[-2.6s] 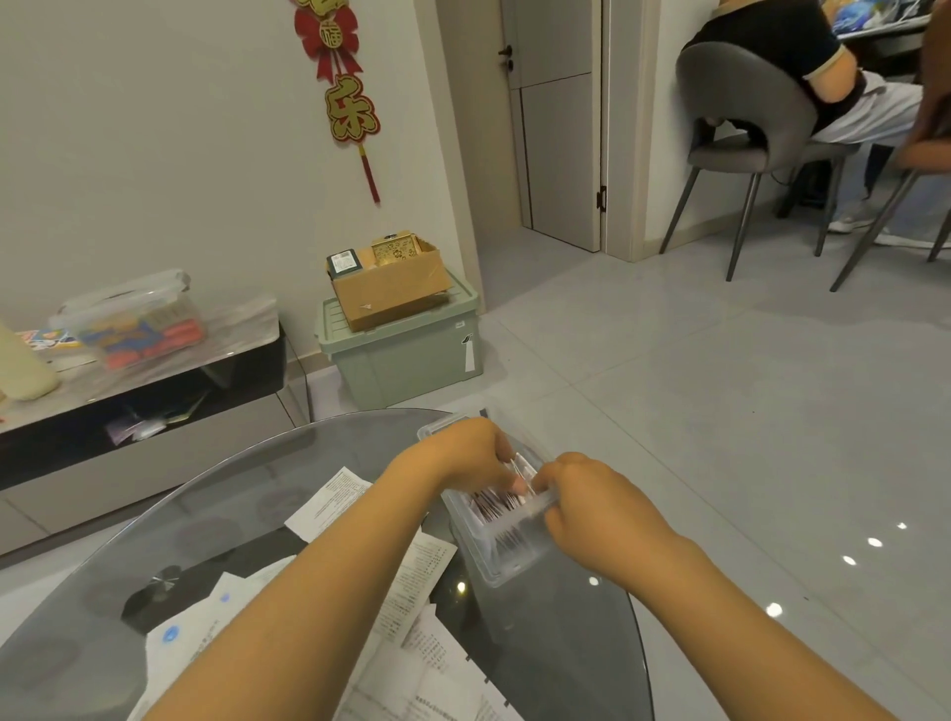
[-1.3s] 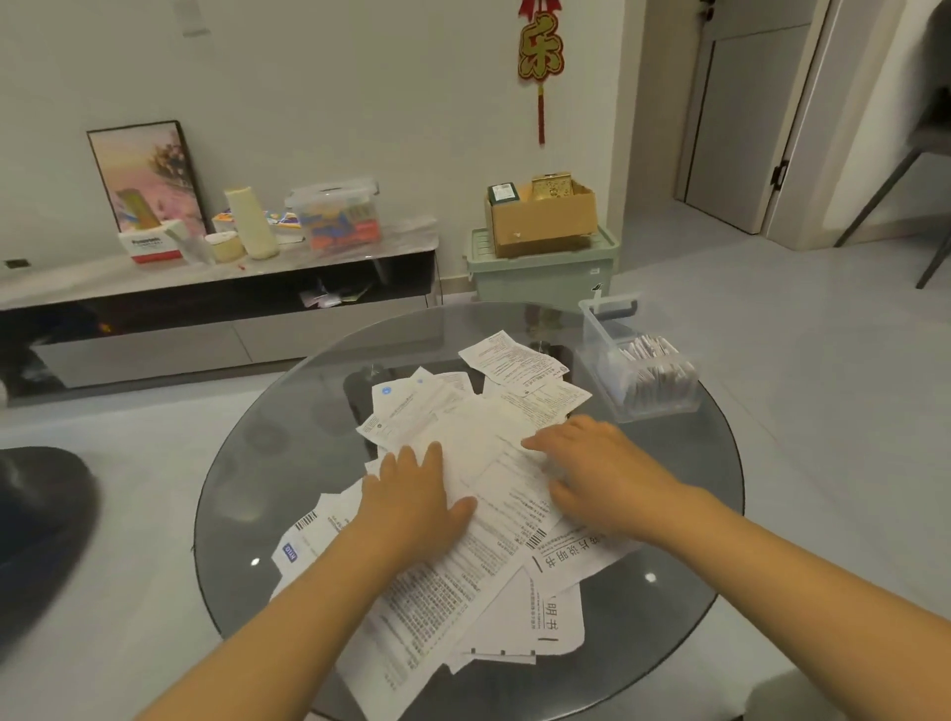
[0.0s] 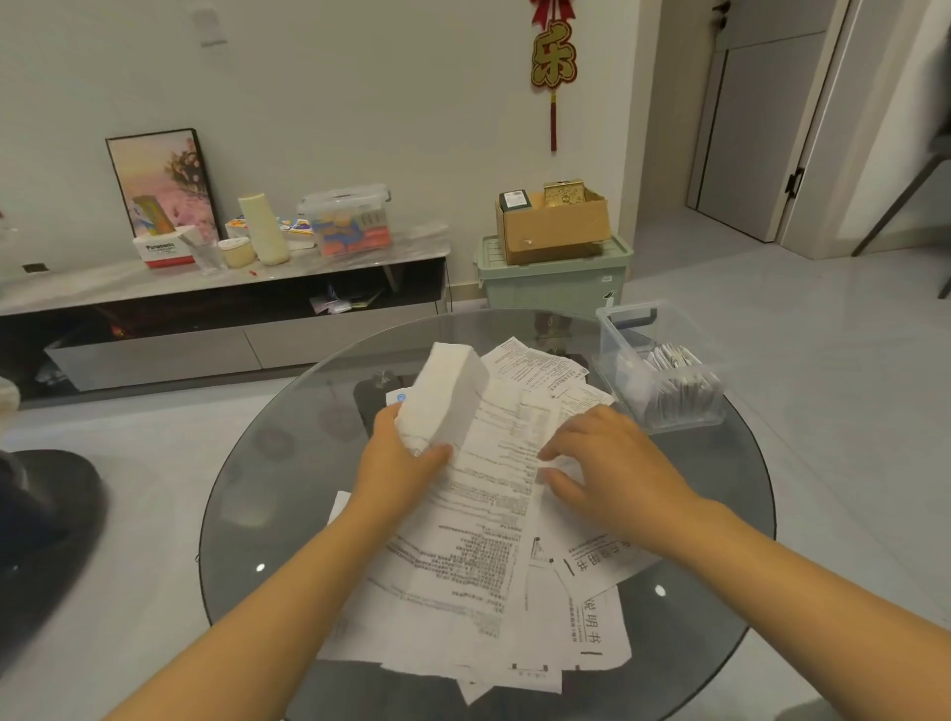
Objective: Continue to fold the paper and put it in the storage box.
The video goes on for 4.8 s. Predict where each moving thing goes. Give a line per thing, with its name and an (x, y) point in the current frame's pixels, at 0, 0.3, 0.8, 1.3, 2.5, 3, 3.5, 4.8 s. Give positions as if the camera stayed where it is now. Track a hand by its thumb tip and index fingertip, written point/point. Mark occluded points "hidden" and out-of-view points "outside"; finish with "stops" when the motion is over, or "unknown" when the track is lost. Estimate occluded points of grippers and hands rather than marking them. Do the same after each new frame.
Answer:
large white printed leaflet: (468, 498) (465, 483) (479, 512) (470, 493) (507, 458) (529, 472) (522, 502) (541, 505)
left hand: (450, 437)/(407, 396) (413, 397)/(343, 406) (452, 514)/(456, 469) (434, 644)/(461, 565) (456, 503)/(451, 444) (454, 476)/(459, 467) (504, 544)/(497, 477) (503, 512)/(507, 458)
right hand: (530, 459)/(523, 437) (508, 502)/(499, 470) (499, 666)/(454, 540) (467, 609)/(462, 547) (562, 454)/(560, 472) (591, 455)/(586, 451) (558, 558)/(541, 488) (587, 511)/(570, 467)

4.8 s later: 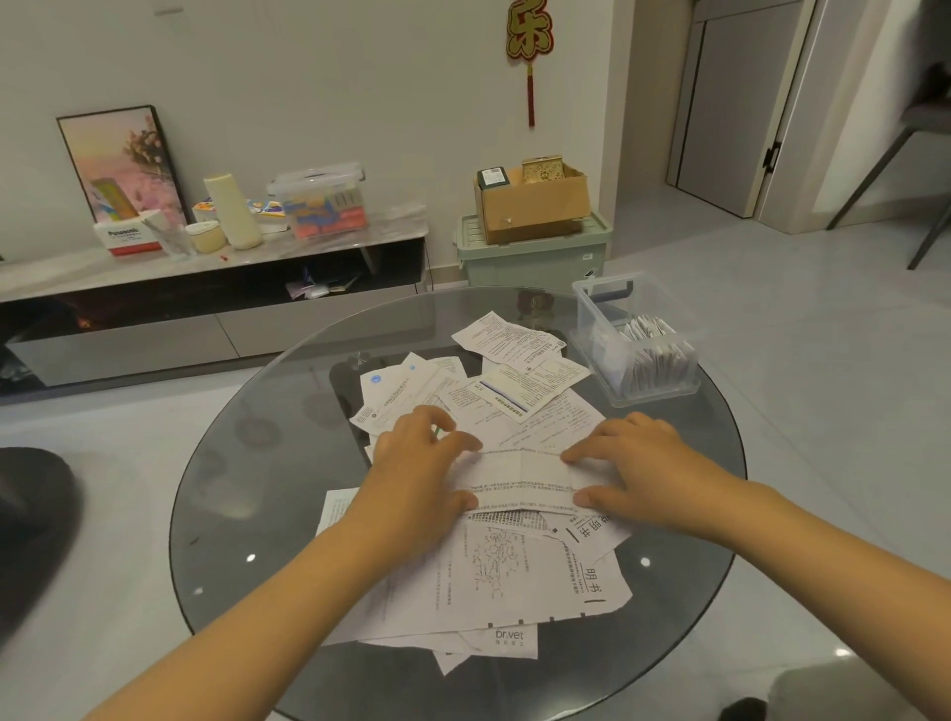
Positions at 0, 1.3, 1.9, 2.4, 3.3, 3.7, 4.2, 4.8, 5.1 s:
large white printed leaflet: (520, 480) (529, 508) (516, 474) (498, 461) (492, 450) (492, 454) (497, 441) (615, 350) (658, 306)
left hand: (480, 488)/(484, 434) (532, 600)/(539, 514) (510, 484)/(503, 519) (491, 484)/(449, 385) (475, 443)/(482, 432) (479, 442)/(485, 428) (495, 417)/(475, 435) (616, 325)/(629, 312) (643, 276)/(656, 269)
right hand: (564, 483)/(547, 441) (559, 527)/(564, 542) (522, 428)/(519, 442) (513, 475)/(514, 390) (510, 442)/(534, 459) (504, 435)/(494, 426) (501, 423)/(508, 448) (622, 338)/(628, 362) (676, 299)/(665, 311)

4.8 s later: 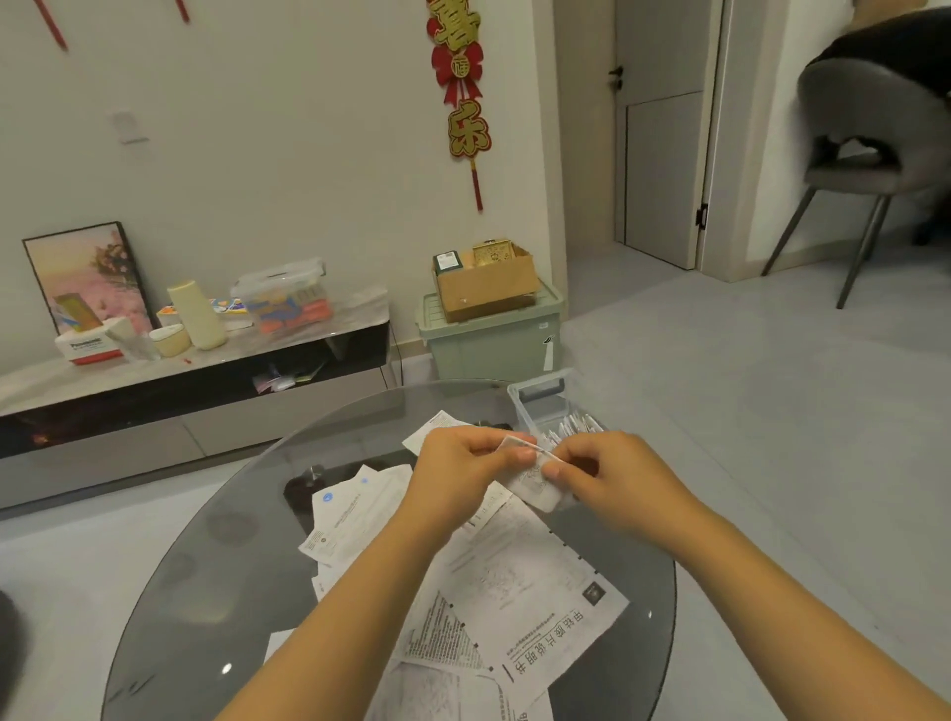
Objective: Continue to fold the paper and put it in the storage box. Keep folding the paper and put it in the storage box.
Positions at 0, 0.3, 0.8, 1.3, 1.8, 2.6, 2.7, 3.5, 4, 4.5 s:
large white printed leaflet: (532, 473) (572, 420) (602, 388) (601, 401) (600, 419) hidden hidden hidden hidden hidden
white leaflet with black logo and edge marks: (528, 587) (528, 587) (528, 587) (528, 587) (528, 587) (528, 587) (528, 587) (494, 606) (502, 596) (512, 618)
left hand: (531, 448)/(539, 438) (557, 393)/(567, 387) (593, 423)/(611, 429) (596, 425)/(589, 440) (599, 426)/(606, 406) (514, 488)/(514, 441) (502, 528)/(500, 479) (486, 637)/(482, 566) (516, 707)/(523, 587) (518, 690)/(526, 599)
right hand: (539, 459)/(544, 484) (588, 412)/(580, 424) (618, 391)/(611, 373) (607, 399)/(602, 388) (609, 405)/(602, 408) (530, 443)/(514, 425) (509, 474)/(494, 454) (545, 663)/(502, 588) stops

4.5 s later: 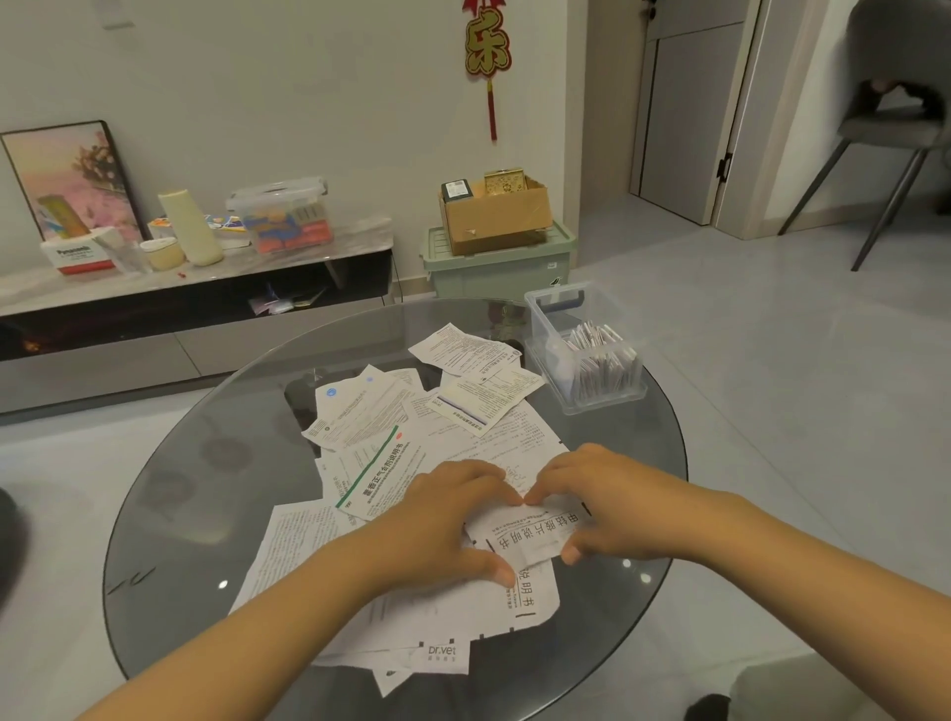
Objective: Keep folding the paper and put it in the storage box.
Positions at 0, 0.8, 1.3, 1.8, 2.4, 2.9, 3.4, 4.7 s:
white leaflet with black logo and edge marks: (523, 498) (504, 485) (497, 491) (513, 500) (512, 493) (507, 500) (524, 498) (496, 518)
left hand: (522, 571)/(532, 492) (502, 493)/(498, 508) (428, 447)/(450, 453) (507, 552)/(493, 490) (468, 487)/(488, 487) (480, 513)/(467, 425) (498, 508)/(502, 502) (484, 524)/(481, 494)
right hand: (552, 550)/(512, 488) (525, 459)/(511, 465) (515, 449)/(533, 396) (538, 487)/(523, 452) (519, 444)/(530, 480) (531, 497)/(538, 438) (538, 456)/(530, 453) (485, 507)/(473, 479)

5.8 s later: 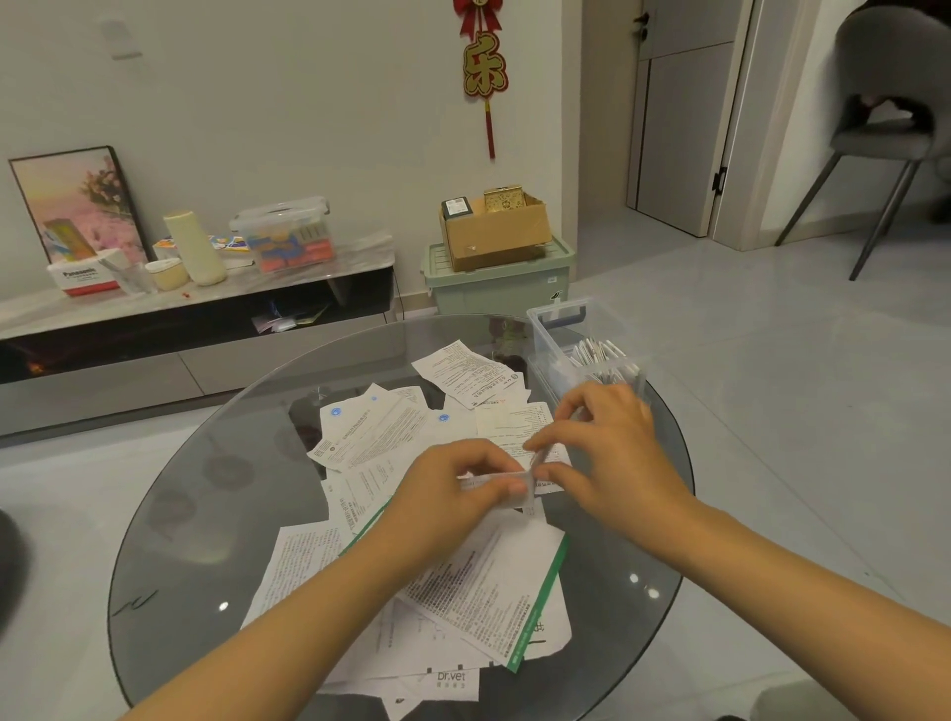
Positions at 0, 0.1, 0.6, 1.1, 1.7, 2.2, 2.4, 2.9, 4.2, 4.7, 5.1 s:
white leaflet with black logo and edge marks: (513, 483) (514, 472) (526, 466) (549, 426) (573, 382) (634, 313) (635, 315) (615, 332) hidden hidden hidden
left hand: (528, 474)/(528, 480) (527, 462)/(530, 463) (522, 428)/(533, 410) (548, 437)/(529, 394) (559, 356)/(557, 362) (595, 324)/(608, 329) (605, 333)/(629, 351) (596, 341)/(623, 357) (548, 409)/(554, 385) (492, 480)/(496, 474) (517, 487)/(518, 461)
right hand: (529, 462)/(518, 443) (531, 444)/(512, 409) (533, 463)/(514, 433) (551, 430)/(555, 418) (579, 365)/(562, 369) (662, 313)/(651, 318) (658, 316)/(647, 318) (636, 329)/(628, 334) (584, 360)/(566, 354) (554, 490)/(541, 474) (550, 495)/(539, 477)

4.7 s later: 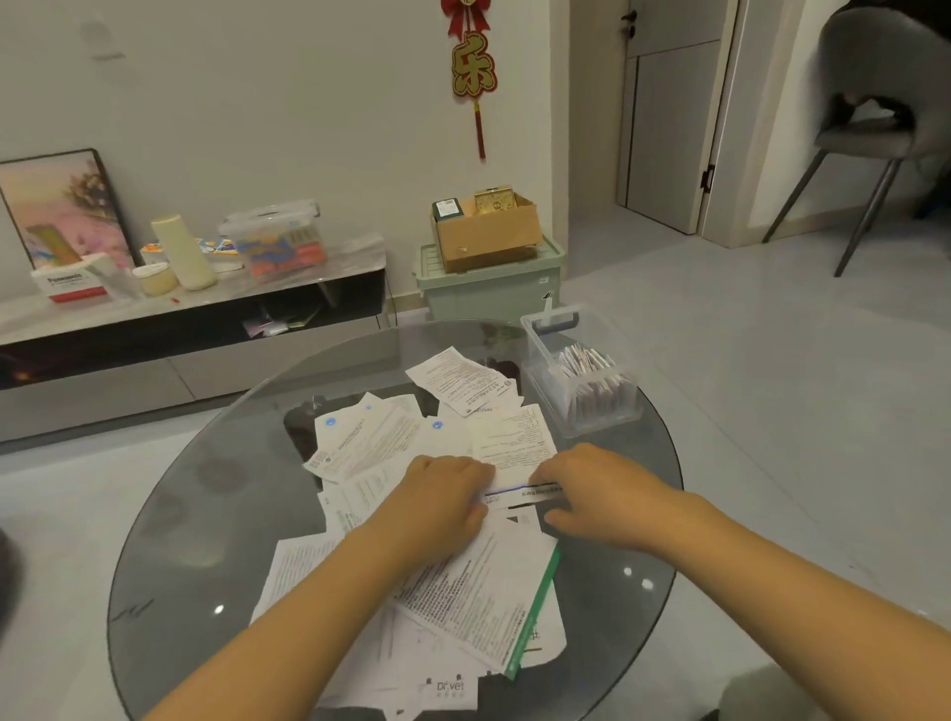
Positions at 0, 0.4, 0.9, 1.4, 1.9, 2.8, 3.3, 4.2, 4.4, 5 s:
small cream leaflet with blue stripe: (516, 449) (516, 453) (517, 452) (518, 474) (522, 485) (528, 489) (525, 500) (522, 483) (528, 481) (595, 458)
left hand: (487, 492)/(491, 484) (512, 498)/(512, 472) (511, 466)/(502, 475) (511, 488)/(503, 422) (517, 494)/(516, 467) (544, 533)/(533, 486) (546, 511)/(526, 509) (517, 483)/(519, 445) (522, 482)/(518, 443) (534, 490)/(527, 447)
right hand: (549, 500)/(535, 483) (544, 506)/(533, 487) (539, 486)/(528, 468) (540, 481)/(540, 448) (554, 476)/(535, 461) (545, 499)/(538, 494) (535, 481)/(538, 491) (545, 488)/(520, 472) (548, 495)/(538, 480) (609, 456)/(603, 466)

